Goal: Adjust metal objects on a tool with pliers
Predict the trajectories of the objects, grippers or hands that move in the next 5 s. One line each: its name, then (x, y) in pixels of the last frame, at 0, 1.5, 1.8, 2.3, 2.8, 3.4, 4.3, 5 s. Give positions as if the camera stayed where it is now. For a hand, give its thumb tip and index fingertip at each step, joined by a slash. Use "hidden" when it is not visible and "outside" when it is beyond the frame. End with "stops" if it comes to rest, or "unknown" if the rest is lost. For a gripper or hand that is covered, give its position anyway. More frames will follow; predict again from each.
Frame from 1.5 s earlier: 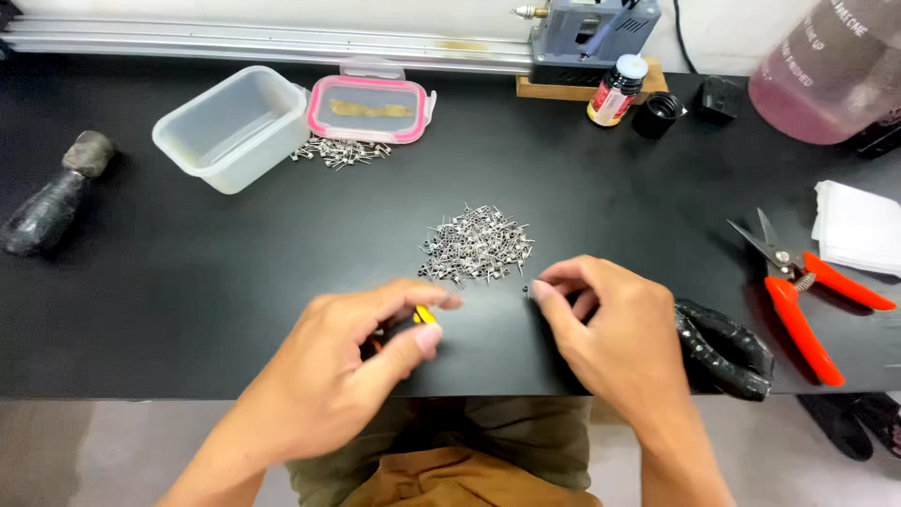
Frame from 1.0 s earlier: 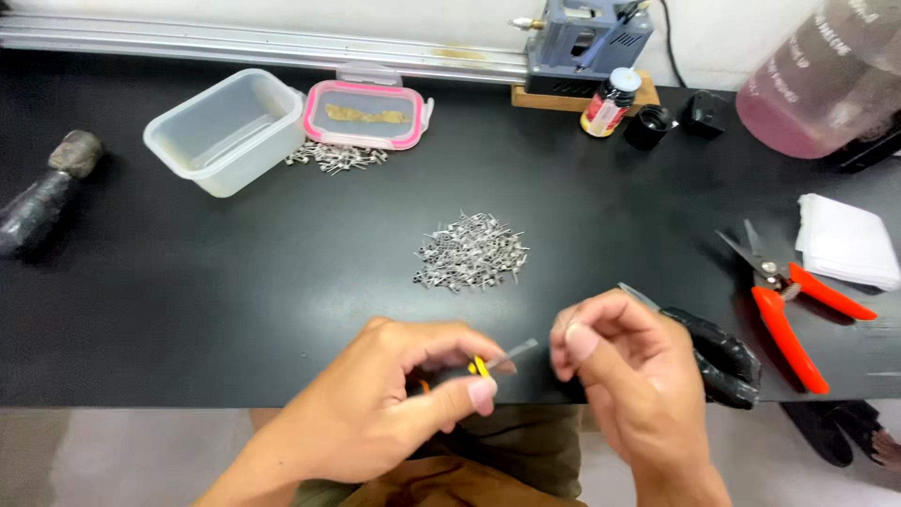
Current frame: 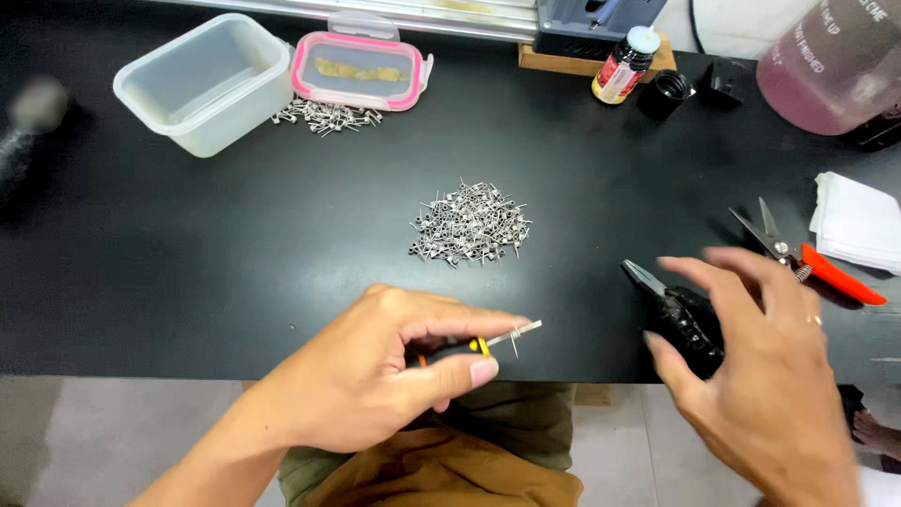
small screwdriver with yellow and black handle: (476, 348) (462, 316) (457, 315) (459, 319) (466, 319) (469, 326) (466, 334) (417, 396)
pliers with black taped handles: (686, 318) (572, 360) (572, 366) (593, 363) (601, 365) stops
small metal torsion spring: (514, 334) (502, 284) (497, 289) (501, 292) (508, 290) (506, 300) (504, 311) (489, 321)
left hand: (488, 365)/(529, 331) (477, 334)/(515, 269) (471, 334)/(508, 278) (479, 331)/(500, 288) (485, 327)/(503, 286) (487, 336)/(502, 294) (488, 358)/(511, 299) (480, 332)/(486, 348)
right hand: (651, 333)/(662, 270) (552, 362)/(547, 301) (556, 364)/(554, 319) (578, 361)/(566, 316) (575, 368)/(564, 320) (578, 377)/(563, 325) (586, 380)/(570, 323) (589, 372)/(568, 319)

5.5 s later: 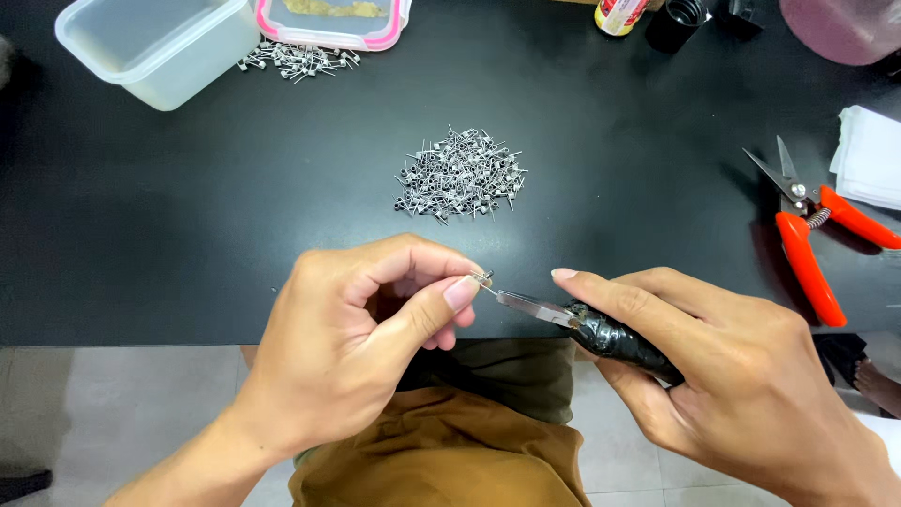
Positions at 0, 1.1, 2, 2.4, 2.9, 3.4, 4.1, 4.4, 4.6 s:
pliers with black taped handles: (605, 334) (636, 387) (605, 386) (607, 387) (647, 367) (619, 388) (606, 392) (606, 396) (609, 400)
small metal torsion spring: (483, 280) (457, 356) (469, 386) (470, 388) (455, 392) (469, 399) (468, 395) (460, 397) (463, 411)
left hand: (466, 287)/(479, 298) (456, 362)/(450, 345) (469, 374)/(464, 363) (463, 364)/(461, 366) (456, 378)/(448, 368) (467, 366)/(452, 383) (461, 362)/(448, 376) (450, 374)/(442, 383) (454, 398)/(447, 397)
right hand: (599, 335)/(567, 280) (606, 347)/(587, 308) (575, 358)/(532, 329) (575, 359)/(534, 332) (615, 340)/(580, 300) (581, 360)/(555, 325) (556, 363)/(535, 335) (556, 365)/(531, 340) (590, 365)/(525, 358)

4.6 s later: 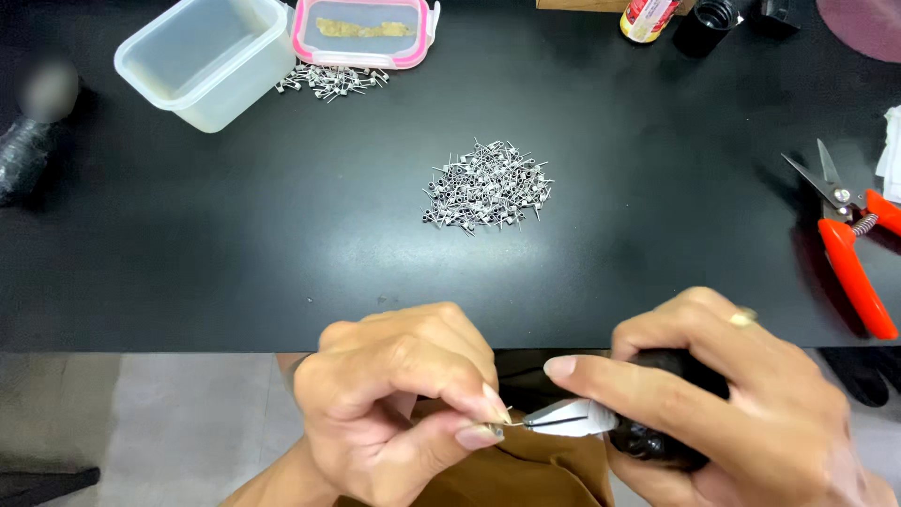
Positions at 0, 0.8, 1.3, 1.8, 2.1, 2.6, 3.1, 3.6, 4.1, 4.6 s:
pliers with black taped handles: (648, 415) (647, 407) (653, 409) (628, 419) (638, 428) (648, 417) (645, 404) (643, 417) stops
small metal torsion spring: (500, 424) (509, 418) (507, 411) (496, 391) (500, 406) (509, 404) (509, 404) (508, 428) stops
left hand: (494, 412)/(486, 410) (516, 409)/(499, 404) (512, 409)/(501, 392) (498, 392)/(461, 366) (507, 400)/(489, 366) (512, 387)/(497, 385) (506, 389)/(498, 385) (512, 420)/(499, 415) stops
right hand: (626, 379)/(561, 371) (666, 390)/(574, 354) (658, 374)/(578, 357) (587, 402)/(554, 359) (637, 387)/(555, 361) (631, 377)/(569, 347) (620, 375)/(569, 343) (600, 375)/(564, 360) (652, 388)/(571, 362) (641, 372)/(563, 364)

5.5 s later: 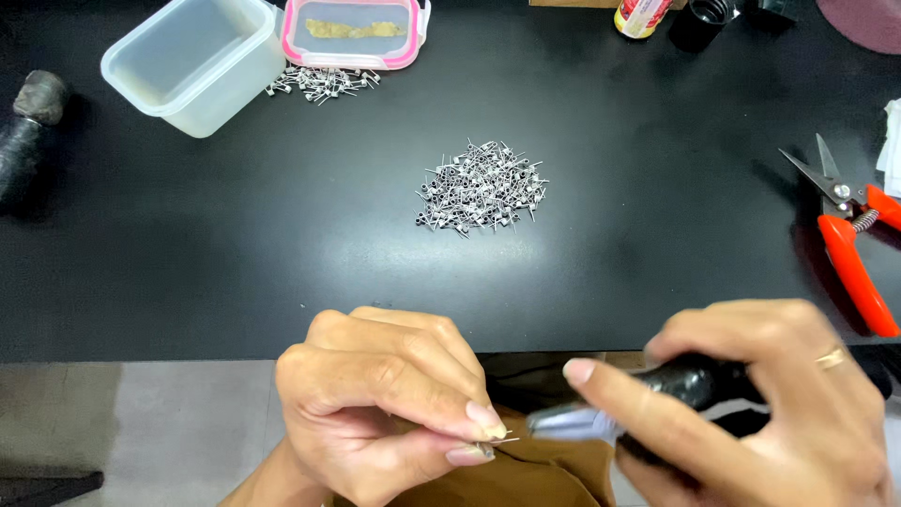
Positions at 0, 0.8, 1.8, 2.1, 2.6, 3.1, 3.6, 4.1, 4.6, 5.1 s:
small screwdriver with yellow and black handle: hidden (495, 363) (460, 292) (463, 291) (461, 307) (457, 309) (477, 330) (398, 287) (305, 241) (298, 165)
pliers with black taped handles: (659, 408) (625, 346) (512, 399) (511, 397) (533, 411) (535, 418) (591, 346) (591, 366) (578, 397) (724, 337)
small metal torsion spring: (494, 439) (555, 357) (508, 282) (510, 285) (507, 305) (500, 306) (531, 328) (444, 285) (381, 241) (330, 123)
left hand: (497, 440)/(480, 427) (508, 383)/(570, 374) (494, 316)/(512, 288) (491, 304)/(508, 301) (486, 327)/(508, 315) (485, 331)/(506, 315) (511, 355)/(540, 347) (421, 313)/(449, 291) (321, 270)/(355, 210) (328, 191)/(313, 146)
right hand: (652, 377)/(579, 367) (571, 366)/(579, 321) (511, 387)/(462, 365) (507, 385)/(467, 370) (523, 407)/(477, 379) (527, 411)/(483, 385) (573, 347)/(558, 311) (587, 362)/(560, 330) (561, 403)/(541, 374) (726, 342)/(678, 295)

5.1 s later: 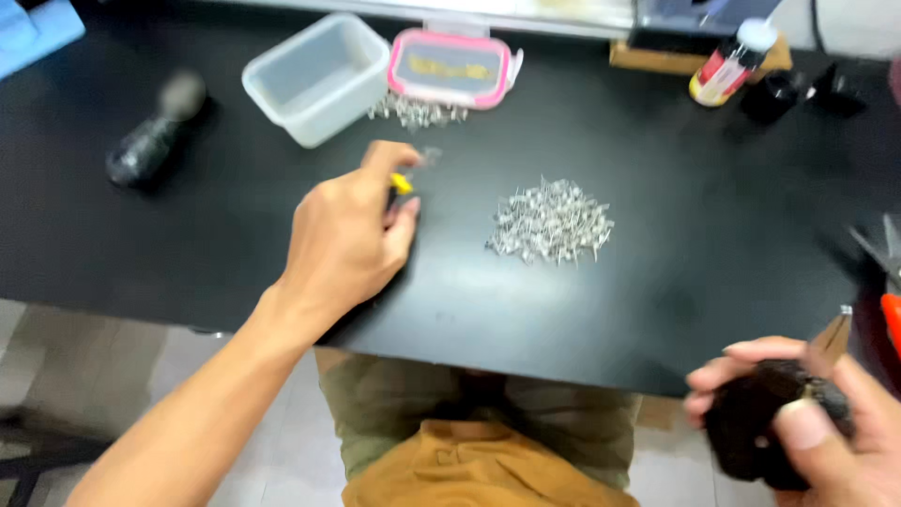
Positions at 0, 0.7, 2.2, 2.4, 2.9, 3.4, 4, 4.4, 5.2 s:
small screwdriver with yellow and black handle: (398, 187) (495, 272) (508, 279) (524, 286) (541, 293) (571, 343) (559, 340) (563, 292) (558, 282)
pliers with black taped handles: (788, 401) (780, 317) (780, 317) (780, 317) (780, 317) (780, 317) (780, 317) (706, 340) (655, 332)
small metal torsion spring: hidden hidden (583, 311) (613, 315) (623, 321) (636, 327) (602, 332) (603, 260) (590, 250)
left hand: (419, 213)/(414, 173) (509, 288)/(531, 267) (525, 294)/(539, 285) (542, 301)/(556, 292) (558, 311)/(569, 301) (596, 364)/(611, 365) (572, 358)/(612, 335) (581, 304)/(614, 258) (576, 303)/(601, 239)
right hand: (789, 407)/(738, 355) (572, 302)/(566, 258) (601, 322)/(598, 321) (620, 306)/(621, 314) (613, 313)/(625, 313) (649, 334)/(646, 331) (718, 333)/(737, 277) (682, 340)/(693, 285) (646, 331)/(653, 275)

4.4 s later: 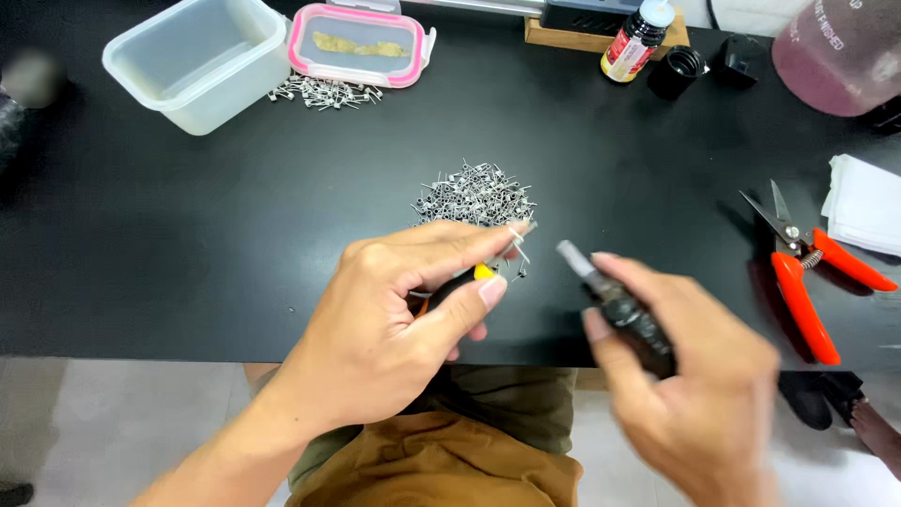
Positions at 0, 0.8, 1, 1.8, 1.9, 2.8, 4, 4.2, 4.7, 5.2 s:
small screwdriver with yellow and black handle: (479, 275) (473, 265) (469, 266) (474, 291) (474, 285) (469, 302) (447, 320) (448, 336) hidden hidden
pliers with black taped handles: (621, 310) (575, 307) (578, 315) (605, 329) (603, 329) (597, 343) (600, 346) (597, 345) (598, 354) (587, 379)
small metal torsion spring: (517, 238) (507, 229) (503, 235) (517, 268) (513, 261) (510, 282) (493, 297) (488, 300) (486, 299) (486, 291)
left hand: (497, 286)/(529, 235) (492, 286)/(515, 217) (481, 280)/(514, 226) (489, 306)/(521, 265) (491, 302)/(513, 255) (481, 315)/(512, 282) (472, 336)/(488, 313) (479, 302)/(482, 322) (472, 305)/(481, 316) (470, 297)/(481, 298)
right hand: (600, 311)/(608, 256) (567, 306)/(569, 250) (564, 313)/(569, 259) (589, 321)/(578, 280) (584, 330)/(575, 281) (594, 340)/(571, 292) (586, 363)/(567, 299) (594, 357)/(569, 301) (599, 360)/(569, 305) (574, 398)/(559, 334)

